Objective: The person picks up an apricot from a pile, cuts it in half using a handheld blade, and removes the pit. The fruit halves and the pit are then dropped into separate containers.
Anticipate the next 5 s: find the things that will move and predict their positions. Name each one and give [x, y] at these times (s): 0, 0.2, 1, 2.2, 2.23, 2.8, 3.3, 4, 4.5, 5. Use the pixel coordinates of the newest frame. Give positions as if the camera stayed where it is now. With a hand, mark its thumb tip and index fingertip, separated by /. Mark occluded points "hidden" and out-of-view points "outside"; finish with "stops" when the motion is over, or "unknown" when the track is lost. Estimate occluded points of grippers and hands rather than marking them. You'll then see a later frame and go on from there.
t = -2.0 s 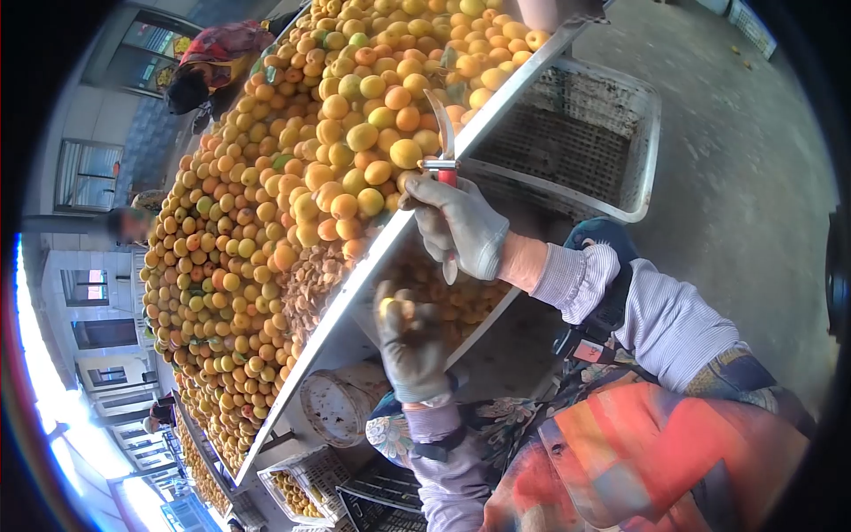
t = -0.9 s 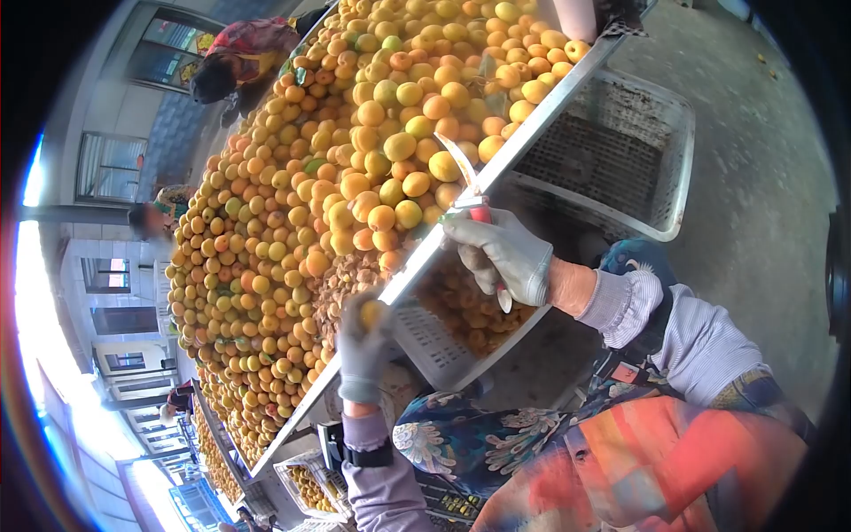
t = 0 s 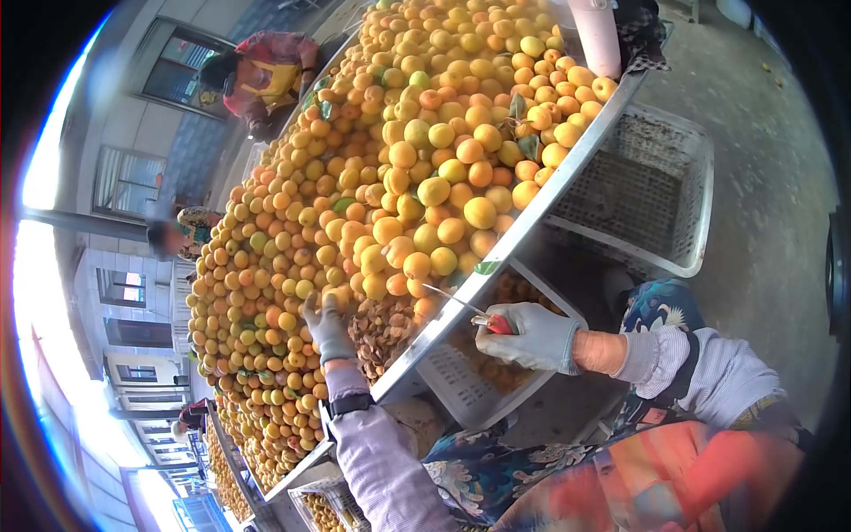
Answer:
curved knife with red handle: [484, 318] [480, 325] [480, 351] [522, 285] [520, 289] [536, 237] [495, 346] [503, 348] stops
yellow-orange apricot: [339, 298] [330, 313] [448, 340] [520, 352] [520, 353] [495, 348] [452, 344] [461, 352] [460, 358] [450, 368]
left hand: [333, 297]/[322, 289] [345, 317]/[337, 306] [441, 355]/[436, 323] [513, 363]/[519, 334] [510, 363]/[518, 334] [497, 358]/[491, 325] [455, 360]/[442, 326] [462, 369]/[449, 330] [473, 375]/[436, 332] [465, 386]/[432, 335]
right hand: [479, 346]/[490, 347] [475, 353]/[485, 353] [477, 371]/[487, 364] [482, 307]/[478, 321] [481, 313]/[476, 324] [504, 251]/[498, 276] [494, 371]/[506, 365] [501, 364]/[511, 360] [513, 362]/[521, 357] [500, 367]/[508, 354]

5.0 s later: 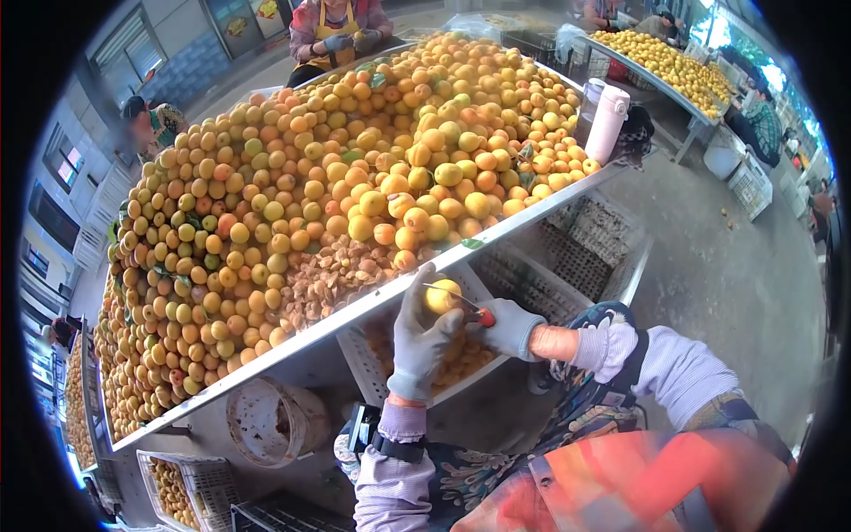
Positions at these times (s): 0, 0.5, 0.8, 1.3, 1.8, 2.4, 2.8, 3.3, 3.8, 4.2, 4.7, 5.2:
curved knife with red handle: [476, 311] [464, 311] [471, 308] [470, 314] [466, 320] [464, 322] [470, 336] [477, 333] [474, 332] [470, 338] [468, 347] [507, 295]
yellow-orange apricot: [443, 297] [442, 297] [445, 295] [442, 298] [441, 300] [437, 304] [444, 307] [453, 306] [454, 312] [449, 312] [447, 316] [472, 321]
left hand: [460, 311]/[429, 267] [446, 301]/[441, 281] [449, 297]/[455, 285] [443, 300]/[453, 290] [441, 298]/[449, 288] [449, 296]/[448, 292] [459, 305]/[454, 300] [470, 307]/[458, 296] [456, 302]/[460, 304] [462, 309]/[460, 310] [459, 319]/[453, 309] [491, 335]/[456, 299]
right hand: [466, 329]/[471, 323] [458, 325]/[458, 325] [468, 338]/[470, 332] [463, 339]/[463, 337] [454, 341]/[450, 333] [450, 334]/[456, 334] [457, 367]/[480, 370] [458, 357]/[458, 359] [460, 344]/[465, 340] [463, 364]/[464, 370] [459, 373]/[466, 379] [490, 295]/[481, 299]

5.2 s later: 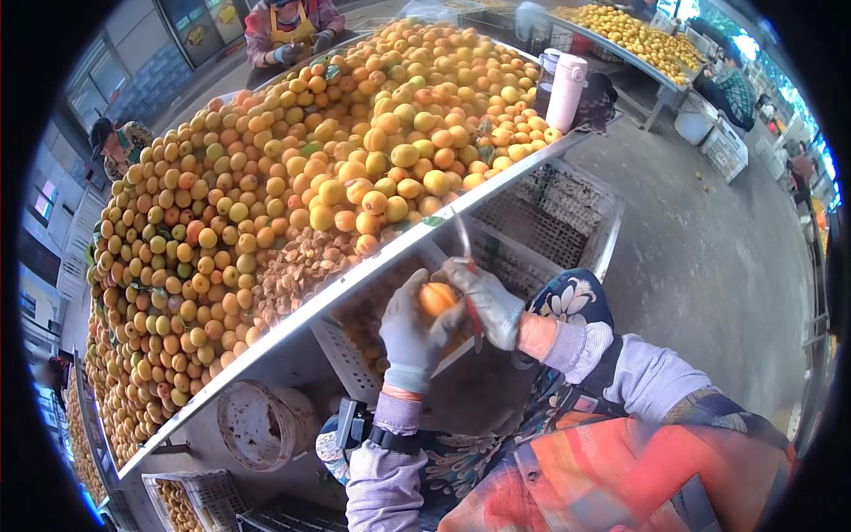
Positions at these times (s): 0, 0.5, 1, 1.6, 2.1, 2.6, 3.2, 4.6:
curved knife with red handle: [469, 267] [446, 272] [449, 262] [425, 218] [418, 212] [416, 228] [405, 259] [418, 255]
yellow-orange apricot: [437, 298] [422, 298] [403, 305] [381, 313] [422, 313] [425, 323] [445, 331] [375, 306]
left hand: [458, 310]/[419, 277] [431, 290]/[415, 287] [372, 295]/[400, 288] [344, 299]/[401, 296] [423, 309]/[411, 292] [391, 296]/[428, 302] [428, 313]/[460, 328] [354, 287]/[381, 292]
right hand: [451, 269]/[444, 274] [421, 274]/[424, 277] [425, 268]/[426, 281] [403, 231]/[395, 245] [393, 220]/[390, 246] [390, 234]/[395, 263] [385, 268]/[393, 294] [405, 280]/[406, 279]

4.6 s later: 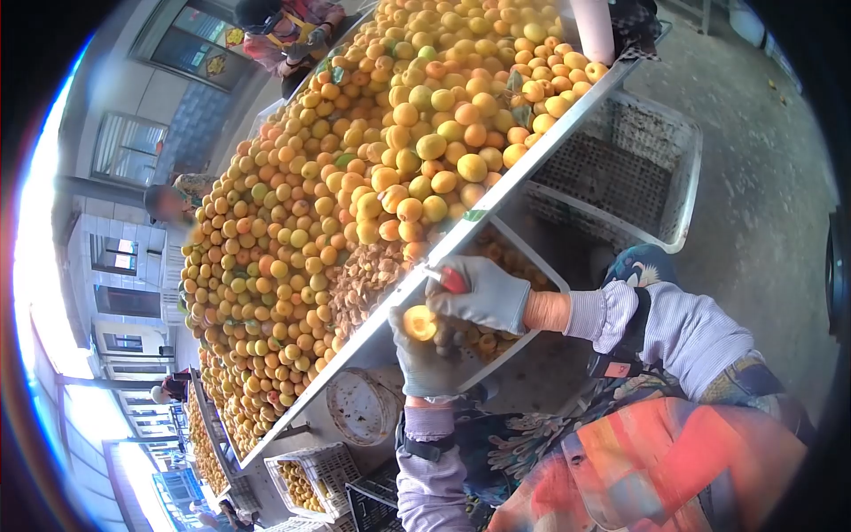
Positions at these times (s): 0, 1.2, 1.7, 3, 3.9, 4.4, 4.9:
curved knife with red handle: [445, 277] [453, 214] [482, 192] [455, 232] [447, 296] [446, 294] [457, 300]
yellow-orange apricot: [420, 323] [460, 346] hidden hidden hidden hidden hidden
yellow apricot: hidden hidden hidden [403, 266] [407, 294] [411, 293] [416, 294]
left hand: [395, 311]/[427, 306] [447, 336]/[456, 326] [404, 232]/[377, 216] [405, 274]/[388, 249] [395, 301]/[405, 286] [412, 301]/[411, 286] [417, 297]/[419, 288]
right hand: [435, 306]/[437, 303] [437, 231]/[432, 227] [461, 204]/[463, 216] [440, 252]/[443, 263] [438, 313]/[457, 319] [437, 314]/[445, 318] [449, 321]/[471, 318]

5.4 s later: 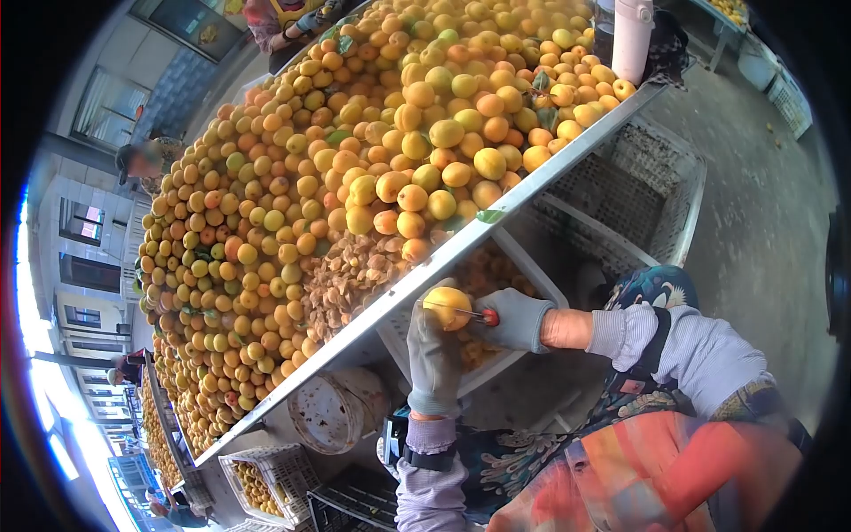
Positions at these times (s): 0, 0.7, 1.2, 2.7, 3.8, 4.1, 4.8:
curved knife with red handle: [479, 315] [479, 313] [478, 310] [477, 317] [480, 331] [489, 289] [471, 259]
yellow apricot: [447, 307] [436, 307] [441, 309] [438, 311] [445, 311] [421, 311] [460, 305]
left hand: [428, 313]/[446, 289] [439, 315]/[411, 280] [456, 313]/[433, 280] [461, 320]/[432, 282] [466, 318]/[444, 288] [454, 314]/[415, 286] [487, 309]/[455, 284]
right hand: [468, 330]/[476, 324] [472, 333]/[481, 327] [476, 331]/[481, 323] [467, 334]/[476, 327] [483, 365]/[487, 373] [472, 313]/[472, 310] [449, 274]/[450, 287]

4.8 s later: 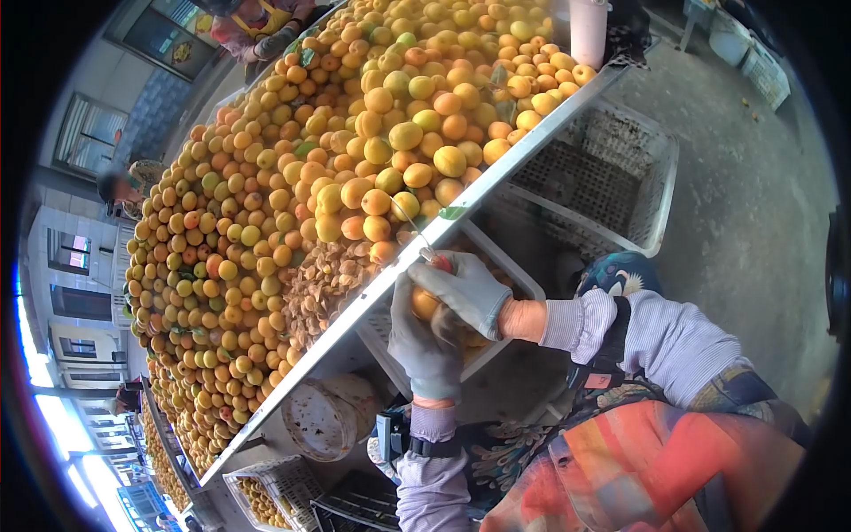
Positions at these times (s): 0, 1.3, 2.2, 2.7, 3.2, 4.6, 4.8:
curved knife with red handle: [433, 257] [415, 296] [410, 328] [444, 206] [437, 203] [425, 213] [423, 218]
yellow apricot: [425, 302] [400, 325] [408, 321] [413, 318] [432, 312] [416, 320] [414, 325]
left hand: [450, 304]/[420, 282] [363, 320]/[396, 301] [387, 328]/[424, 312] [394, 315]/[419, 292] [429, 311]/[431, 288] [431, 310]/[417, 297] [375, 319]/[402, 301]
right hand: [413, 273]/[415, 285] [400, 325]/[398, 296] [414, 342]/[409, 321] [412, 207]/[407, 229] [405, 207]/[401, 229] [392, 219]/[391, 238] [388, 224]/[383, 240]

